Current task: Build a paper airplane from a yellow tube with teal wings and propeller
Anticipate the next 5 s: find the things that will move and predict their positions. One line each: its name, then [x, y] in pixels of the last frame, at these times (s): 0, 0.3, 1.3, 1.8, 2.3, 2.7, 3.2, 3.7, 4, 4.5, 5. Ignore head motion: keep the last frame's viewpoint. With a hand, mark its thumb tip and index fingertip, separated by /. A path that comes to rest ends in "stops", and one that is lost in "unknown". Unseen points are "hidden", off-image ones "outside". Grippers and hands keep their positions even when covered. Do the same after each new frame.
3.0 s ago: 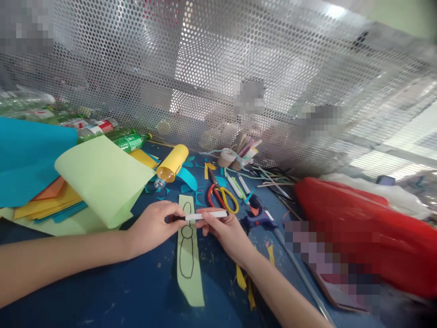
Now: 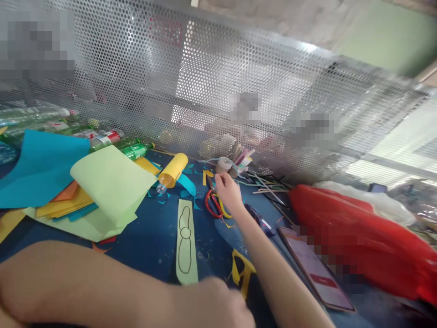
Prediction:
light green paper strip with propeller drawing: [186, 242] [186, 242] [170, 232] [188, 205] [193, 193] [177, 173] [176, 175] [177, 173] [175, 170] stops
scissors with red and yellow handles: [214, 200] [217, 198] [237, 167] [225, 164] [220, 173] [199, 192] stops
right hand: [215, 177]/[212, 183] [213, 196]/[225, 200] [233, 162]/[224, 172] [221, 157]/[211, 167] [220, 169]/[207, 180] [194, 186]/[196, 206] [192, 185]/[192, 204] [189, 192]/[196, 208] [190, 194]/[190, 203] [192, 190]/[193, 204] [191, 190]/[196, 204]

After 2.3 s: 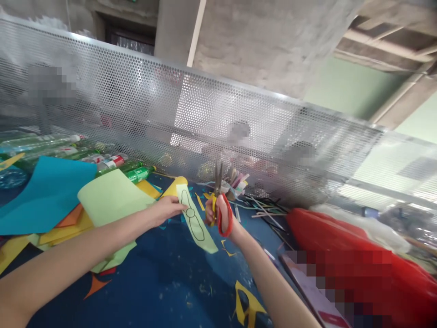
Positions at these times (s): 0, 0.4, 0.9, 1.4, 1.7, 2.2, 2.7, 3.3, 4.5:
light green paper strip with propeller drawing: [195, 220] [182, 201] [181, 202] [182, 200] [180, 198] [181, 200] [179, 200] [179, 200] [182, 202]
scissors with red and yellow handles: [219, 200] [201, 218] [199, 220] stops
left hand: [191, 207]/[190, 204] [184, 187]/[185, 185] [186, 190]/[185, 182] [187, 198]/[187, 188] [188, 197]/[187, 193] [190, 198]/[186, 196] [190, 196]/[186, 196] [189, 197]/[183, 196] [190, 198]/[187, 199]
right hand: [218, 196]/[207, 206] [195, 212]/[197, 232] [193, 211]/[193, 231] [191, 218]/[197, 234] [191, 220]/[191, 229] [193, 216]/[193, 230] [192, 216]/[196, 230] [191, 216]/[198, 231] [193, 213]/[196, 237]

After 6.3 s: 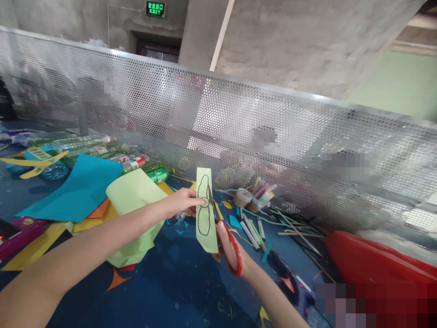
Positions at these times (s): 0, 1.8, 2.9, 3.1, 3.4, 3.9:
left hand: [211, 203]/[208, 205] [209, 203]/[203, 204] [210, 206]/[203, 207] [209, 206]/[203, 207] [205, 207]/[200, 208] [208, 205]/[200, 209]
right hand: [216, 221]/[216, 253] [215, 221]/[213, 244] stops

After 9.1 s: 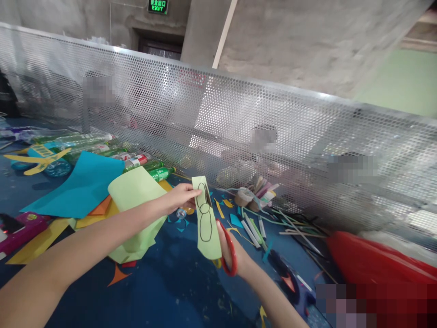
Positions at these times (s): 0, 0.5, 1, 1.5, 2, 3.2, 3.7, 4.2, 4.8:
light green paper strip with propeller drawing: [206, 218] [207, 227] [211, 231] [212, 233] [211, 234] [200, 224] [189, 213] [189, 209] [197, 175]
scissors with red and yellow handles: [222, 231] [221, 230] [222, 230] [223, 230] [223, 230] hidden hidden [224, 227] [231, 223]
left hand: [205, 192]/[205, 197] [213, 197]/[207, 203] [212, 199]/[208, 205] [213, 201]/[207, 208] [214, 202]/[209, 208] [211, 198]/[206, 202] [207, 194]/[206, 200] [206, 187]/[199, 191] [211, 185]/[206, 188]

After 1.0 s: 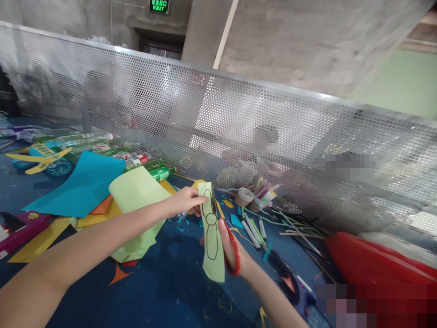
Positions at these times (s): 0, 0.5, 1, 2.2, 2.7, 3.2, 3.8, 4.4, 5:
light green paper strip with propeller drawing: [211, 231] [212, 233] [212, 234] [200, 224] [189, 213] [189, 209] [198, 175] [182, 185] [186, 189]
scissors with red and yellow handles: [222, 230] [223, 230] [223, 231] hidden hidden [225, 227] [231, 223] [219, 229] [221, 230]
left hand: [213, 199]/[209, 205] [214, 201]/[208, 208] [215, 202]/[210, 208] [212, 198]/[207, 202] [208, 194]/[206, 200] [207, 187]/[200, 191] [211, 185]/[206, 188] [206, 188]/[203, 200] [212, 195]/[208, 206]

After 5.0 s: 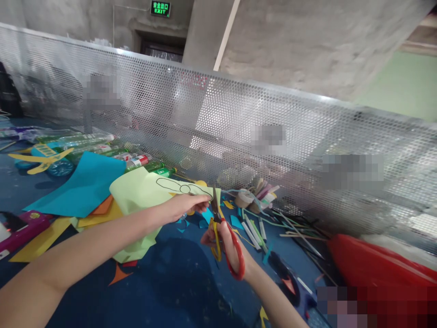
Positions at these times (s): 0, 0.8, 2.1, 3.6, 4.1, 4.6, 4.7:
light green paper strip with propeller drawing: [186, 190] [187, 190] [184, 181] [190, 183] [189, 178] stops
left hand: [212, 196]/[209, 206] [213, 197]/[209, 206] [206, 201]/[201, 204] [206, 194]/[201, 198] [201, 190]/[199, 191] stops

